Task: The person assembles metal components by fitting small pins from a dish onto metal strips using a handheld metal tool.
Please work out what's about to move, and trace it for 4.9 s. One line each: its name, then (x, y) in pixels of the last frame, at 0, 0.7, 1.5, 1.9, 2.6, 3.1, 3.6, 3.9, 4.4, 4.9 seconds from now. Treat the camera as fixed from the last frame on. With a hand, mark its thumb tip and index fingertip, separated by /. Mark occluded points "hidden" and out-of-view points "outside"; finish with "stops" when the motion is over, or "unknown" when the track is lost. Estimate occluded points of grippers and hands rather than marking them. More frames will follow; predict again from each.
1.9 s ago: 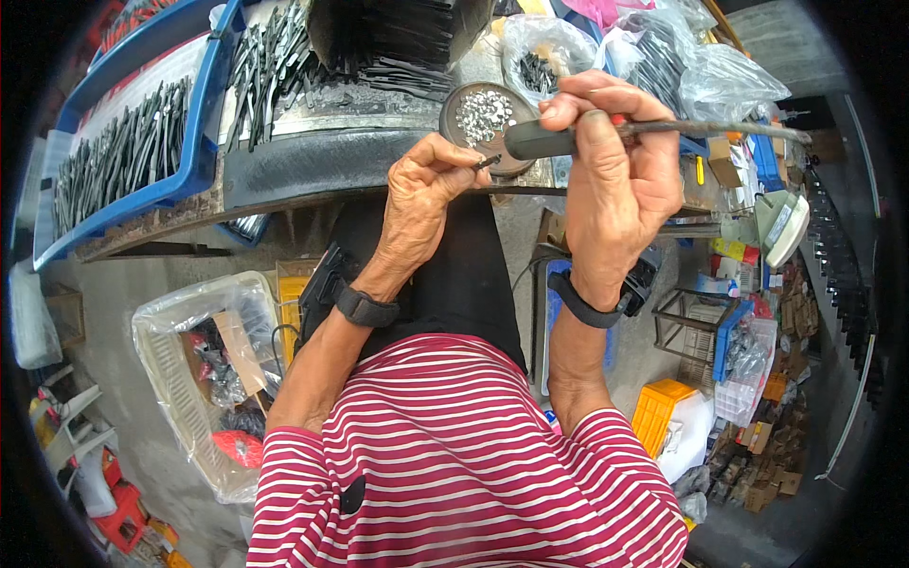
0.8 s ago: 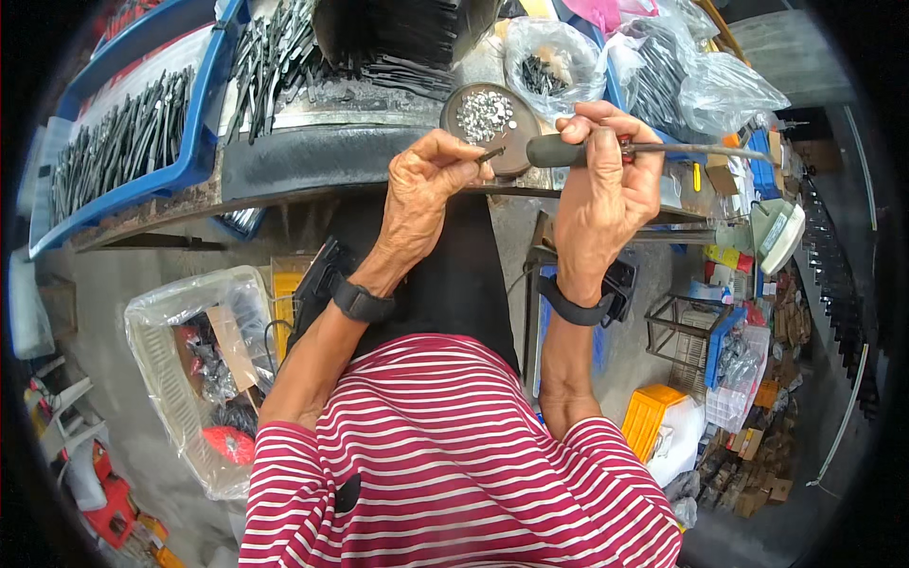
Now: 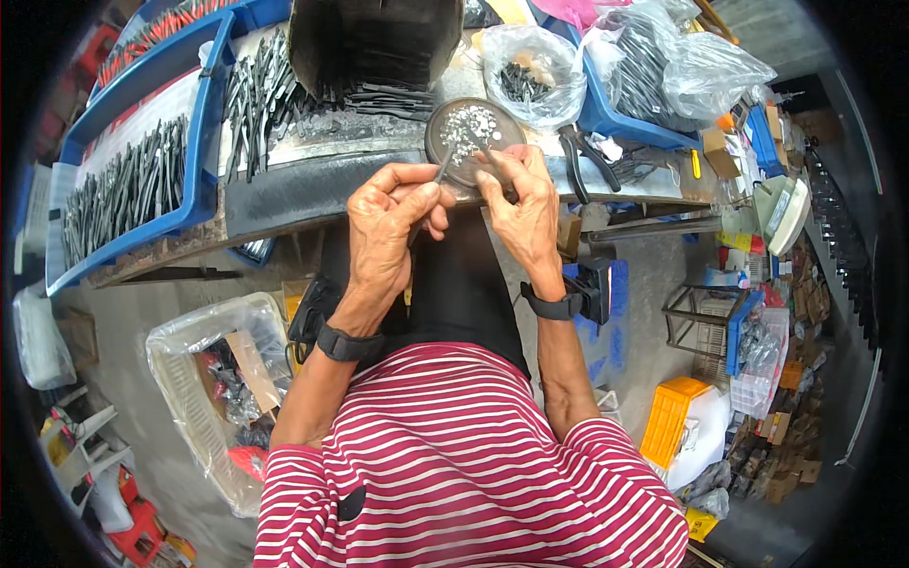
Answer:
metal hand tool with dark handle: (504, 182) (494, 191) (503, 187) (522, 192) (523, 199) (536, 190) (529, 182) (540, 178) (518, 189) (506, 196)
thin dark metal strip: (438, 179) (422, 182) (438, 185) (449, 184) (458, 187) (464, 188) (466, 167) (469, 168) (460, 167) (470, 177)
left hand: (434, 185)/(437, 173) (418, 188)/(417, 177) (432, 190)/(434, 179) (443, 190)/(445, 178) (449, 195)/(454, 181) (452, 194)/(461, 180) (463, 176)/(471, 162) (464, 174)/(468, 159) (456, 176)/(459, 163) (469, 185)/(472, 170)
right hand: (487, 177)/(487, 158) (475, 192)/(480, 166) (479, 189)/(488, 174) (478, 183)/(480, 179) (469, 188)/(479, 178) (477, 187)/(495, 170) (481, 163)/(497, 140) (498, 152)/(508, 138) (475, 170)/(480, 157) (482, 168)/(485, 180)

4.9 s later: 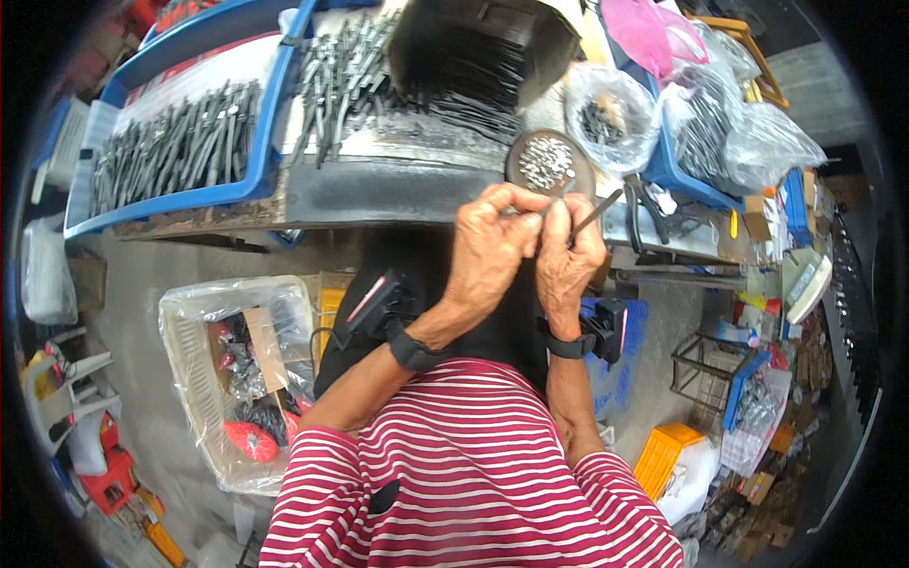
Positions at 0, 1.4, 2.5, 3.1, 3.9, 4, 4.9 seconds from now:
metal hand tool with dark handle: (572, 234) (582, 235) (550, 221) (543, 235) (562, 236) (564, 235) (585, 237)
thin dark metal strip: hidden hidden hidden (482, 126) (497, 183) (499, 188) (531, 207)
left hand: (543, 218)/(546, 204) (338, 125)/(346, 92) (464, 111)/(480, 103) (470, 132)/(471, 124) (492, 196)/(486, 189) (493, 206)/(488, 198) (525, 215)/(526, 200)
right hand: (555, 203)/(555, 214) (558, 211)/(547, 228) (539, 217)/(546, 195) (533, 220)/(536, 196) (549, 226)/(553, 212) (548, 225)/(552, 212) (542, 220)/(544, 218)

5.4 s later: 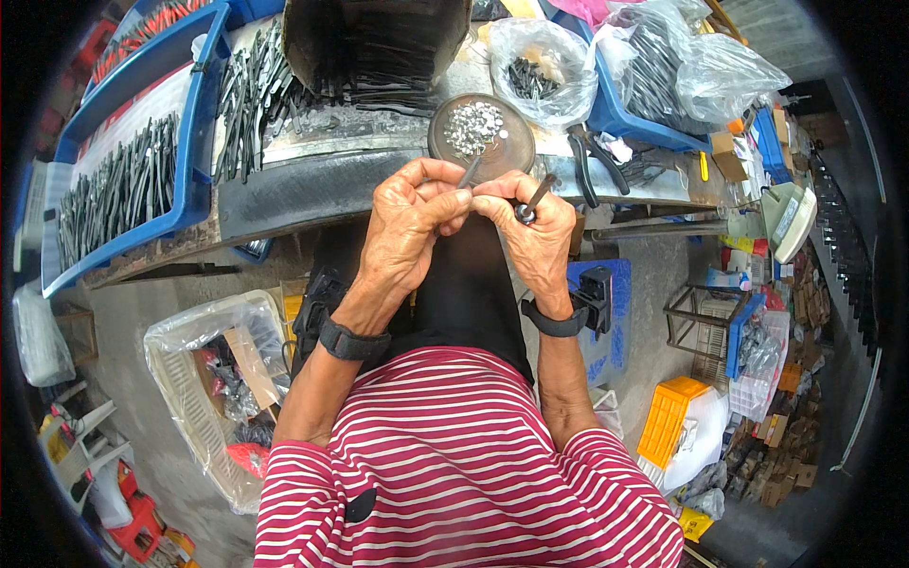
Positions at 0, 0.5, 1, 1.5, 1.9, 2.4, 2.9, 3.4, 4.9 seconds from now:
thin dark metal strip: (464, 182) (472, 189) (467, 191) (467, 194) (466, 198) stops
left hand: (469, 192)/(460, 175) (469, 203)/(465, 184) (460, 203)/(461, 193) (464, 210)/(463, 195) (466, 212)/(461, 198) (464, 215)/(463, 204) stops
right hand: (473, 200)/(482, 193) (480, 195)/(483, 195) (493, 184)/(489, 175) (487, 190)/(488, 173) (488, 191)/(491, 175) (487, 194)/(498, 174) (484, 197)/(500, 179) stops

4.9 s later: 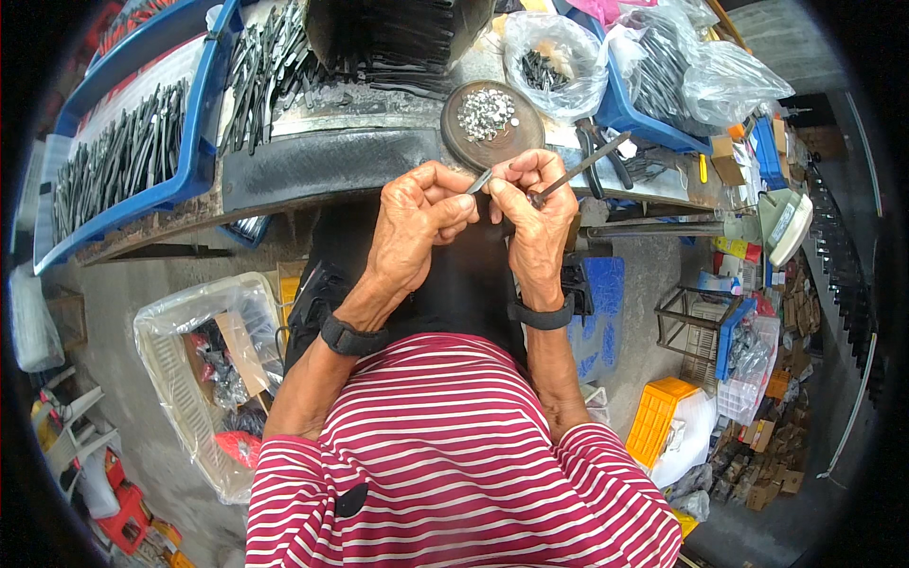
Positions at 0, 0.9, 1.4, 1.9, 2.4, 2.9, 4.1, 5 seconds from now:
metal hand tool with dark handle: (541, 196) (542, 198) (540, 198) (548, 194) (536, 188) (553, 181) (520, 126) (546, 82)
thin dark metal strip: (476, 186) (473, 192) (473, 189) (474, 181) (473, 184) (462, 175) (455, 182) (448, 178)
left hand: (471, 201)/(470, 191) (464, 201)/(463, 192) (468, 204)/(469, 197) (463, 193)/(466, 189) (471, 192)/(469, 189) (459, 184)/(462, 167) (448, 190)/(457, 179) (445, 185)/(452, 175)
right hand: (497, 179)/(515, 165) (497, 189)/(517, 168) (494, 187)/(512, 169) (504, 177)/(508, 159) (486, 172)/(485, 167) (511, 161)/(506, 156) (518, 131)/(526, 124) (545, 85)/(555, 83)

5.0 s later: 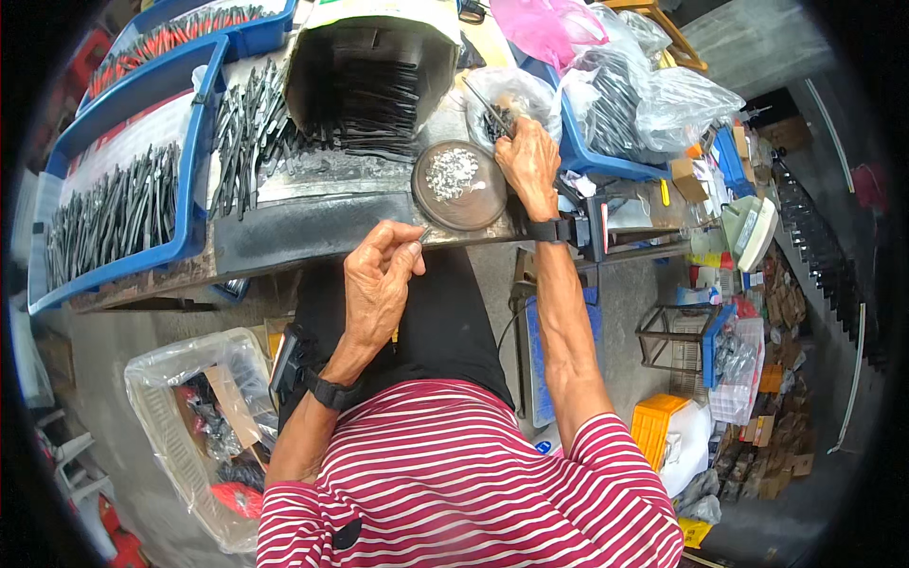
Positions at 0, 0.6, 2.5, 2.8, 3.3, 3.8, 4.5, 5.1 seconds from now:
metal hand tool with dark handle: (507, 132) (533, 136) (498, 250) (524, 233) (519, 232) (518, 235) stops
thin dark metal strip: (420, 237) (424, 238) (437, 236) (448, 248) (452, 249) (452, 250) (456, 251) (453, 241)
small black metal clip: hidden hidden (449, 249) (475, 230) (469, 232) (467, 237) (467, 245) (467, 234)
left hand: (418, 244)/(424, 234) (422, 246)/(427, 238) (436, 248)/(435, 228) (443, 257)/(449, 240) (445, 260)/(451, 246) (445, 262)/(452, 250) (441, 263)/(450, 255) (444, 252)/(451, 246)
right hand: (506, 135)/(515, 132) (518, 130)/(521, 129) (466, 241)/(458, 234) (495, 214)/(486, 215) (488, 218)/(479, 216) (486, 219)/(480, 220) (482, 227)/(480, 232) (485, 221)/(485, 228)

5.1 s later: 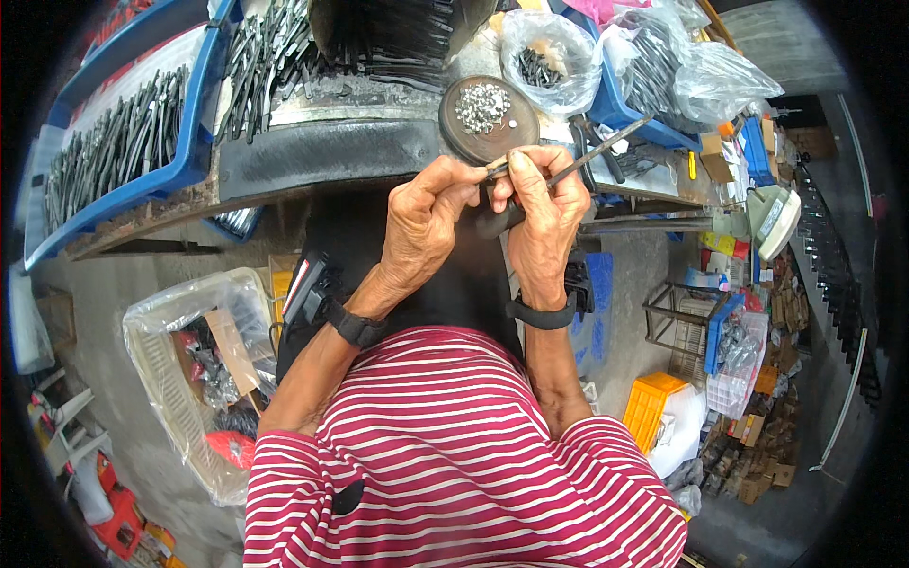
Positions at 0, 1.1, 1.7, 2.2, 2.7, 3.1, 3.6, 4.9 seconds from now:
metal hand tool with dark handle: (554, 180) (629, 125) (618, 126) (622, 135) (576, 167) (546, 166) (527, 165) (530, 166)
thin dark metal strip: (481, 175) (482, 154) (484, 157) (485, 154) (477, 152) (472, 158) hidden hidden
small black metal clip: (498, 168) (498, 145) (499, 151) (501, 148) (492, 123) (486, 131) hidden hidden
left hand: (471, 186)/(479, 180) (477, 157)/(477, 149) (481, 160)/(483, 153) (484, 158)/(485, 151) (475, 158)/(475, 145) (467, 167)/(468, 154) unknown
right hand: (520, 155)/(518, 163) (605, 110)/(603, 89) (606, 114)/(605, 98) (589, 122)/(594, 115) (545, 151)/(549, 132) (537, 166)/(532, 125) (526, 170)/(518, 125) (537, 169)/(527, 124)

